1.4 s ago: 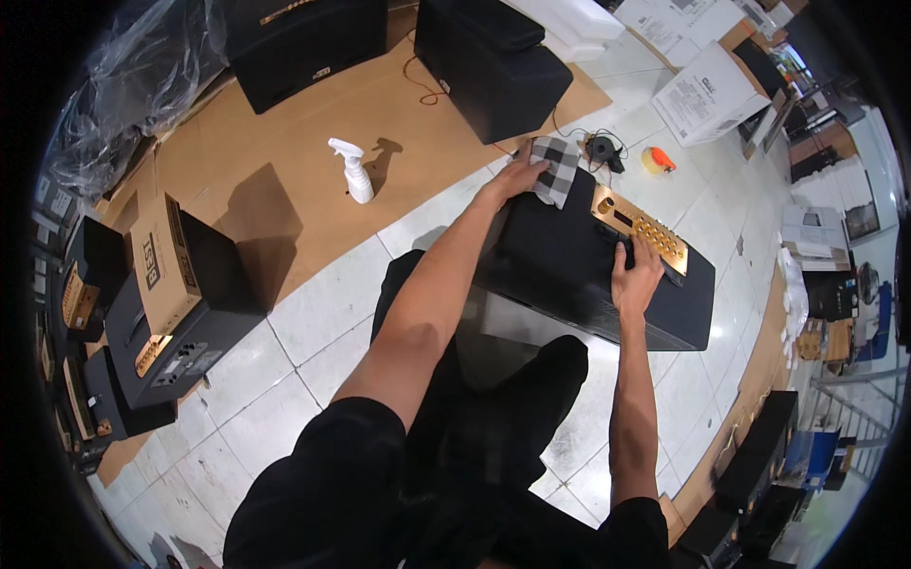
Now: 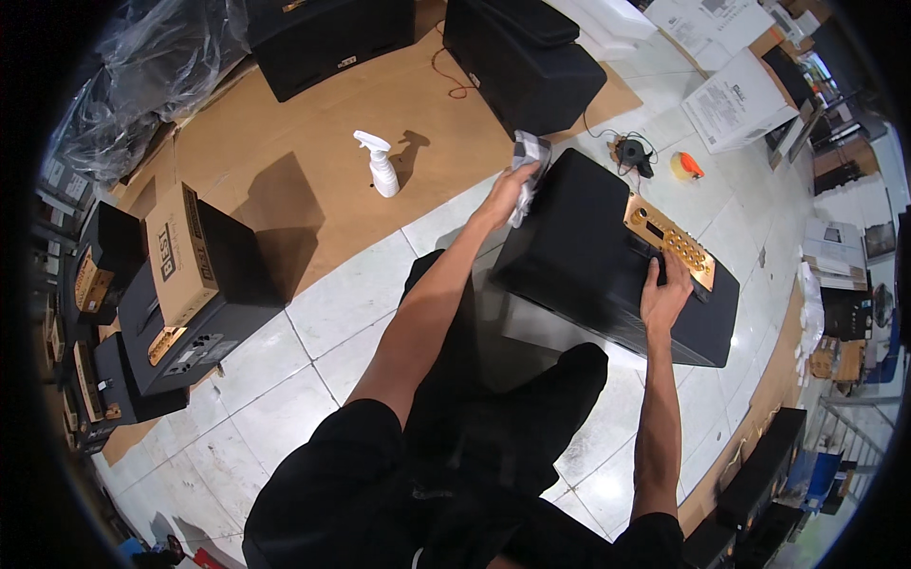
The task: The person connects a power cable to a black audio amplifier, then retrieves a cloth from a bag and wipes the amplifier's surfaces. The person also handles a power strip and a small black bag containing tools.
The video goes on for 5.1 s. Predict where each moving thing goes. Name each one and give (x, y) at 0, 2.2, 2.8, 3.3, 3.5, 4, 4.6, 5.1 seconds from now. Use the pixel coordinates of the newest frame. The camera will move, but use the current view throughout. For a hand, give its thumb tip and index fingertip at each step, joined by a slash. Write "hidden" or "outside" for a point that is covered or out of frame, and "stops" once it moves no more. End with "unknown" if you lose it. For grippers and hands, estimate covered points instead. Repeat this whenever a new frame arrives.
grey and white checkered cloth: (528, 171) (536, 238) (520, 228) (540, 222) (538, 213) (533, 221) (545, 195) (509, 272)
left hand: (534, 164)/(543, 169) (540, 225)/(539, 216) (525, 232)/(529, 205) (554, 219)/(558, 193) (552, 217)/(546, 187) (540, 213)/(538, 204) (551, 181)/(556, 175) (518, 267)/(522, 240)

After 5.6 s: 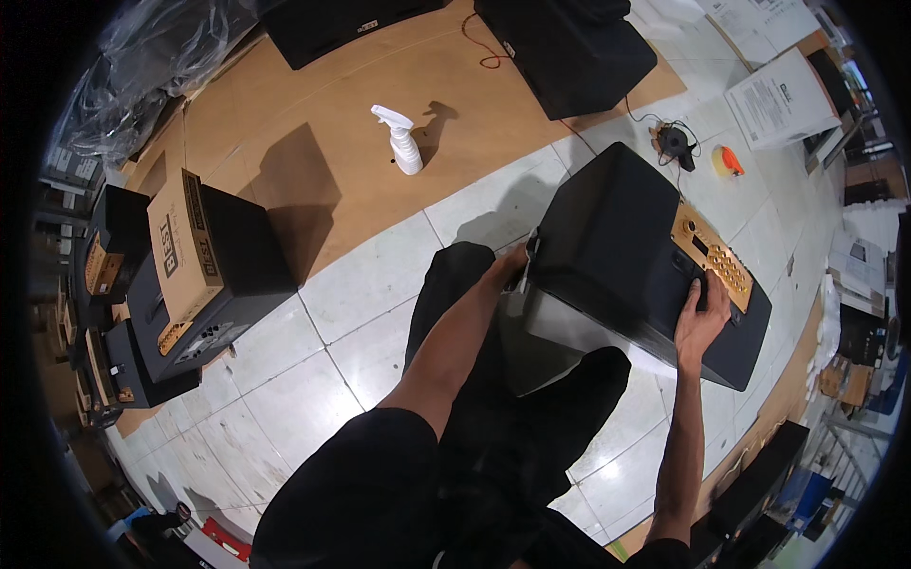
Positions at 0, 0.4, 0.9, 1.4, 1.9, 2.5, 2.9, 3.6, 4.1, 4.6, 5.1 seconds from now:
grey and white checkered cloth: (525, 262) (523, 257) (576, 179) (597, 215) (536, 281) (565, 364) (603, 412) (727, 431) (760, 307) (676, 364) (728, 304)
left hand: (538, 233)/(552, 247) (533, 233)/(542, 240) (585, 151)/(597, 163) (625, 200)/(601, 147) (509, 254)/(533, 241) (532, 346)/(575, 320) (629, 397)/(642, 363) (651, 241)/(663, 199) (638, 239)/(652, 204) (635, 241)/(641, 199) (629, 222)/(632, 179)
right hand: (699, 284)/(711, 273) (698, 283)/(709, 272) (697, 285)/(710, 275) (694, 282)/(707, 272) (703, 292)/(719, 282) (623, 385)/(597, 346) (616, 407)/(619, 387) (736, 429)/(736, 419) (753, 298)/(762, 284) (689, 355)/(676, 344) (742, 294)/(722, 286)

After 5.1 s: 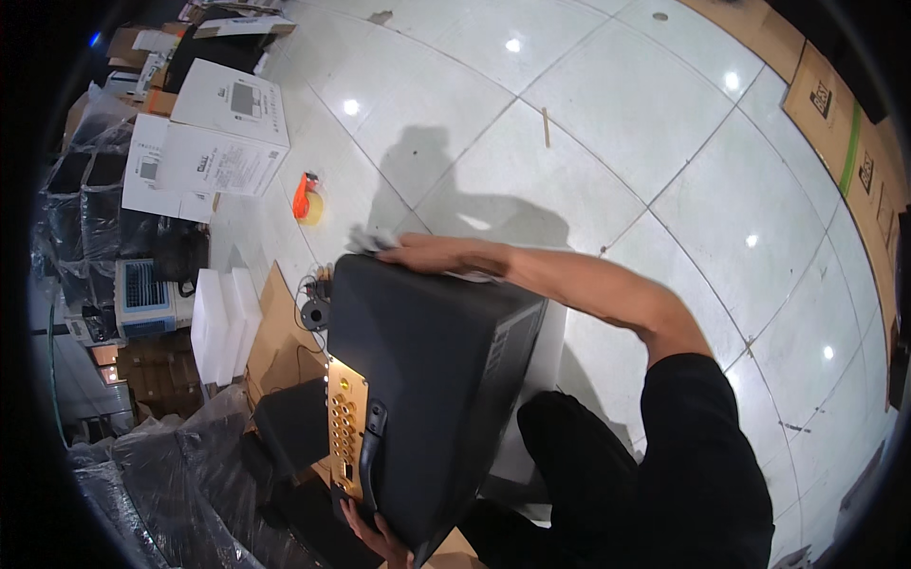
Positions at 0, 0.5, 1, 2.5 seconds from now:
grey and white checkered cloth: (413, 252) (537, 273) (381, 232) (380, 416)
left hand: (375, 513)/(349, 502) (376, 510)/(351, 498) (394, 511)/(356, 498) (441, 504)/(399, 487)
right hand: (379, 258)/(396, 277) (521, 268)/(524, 279) (393, 239)/(404, 244) (378, 432)/(403, 417)

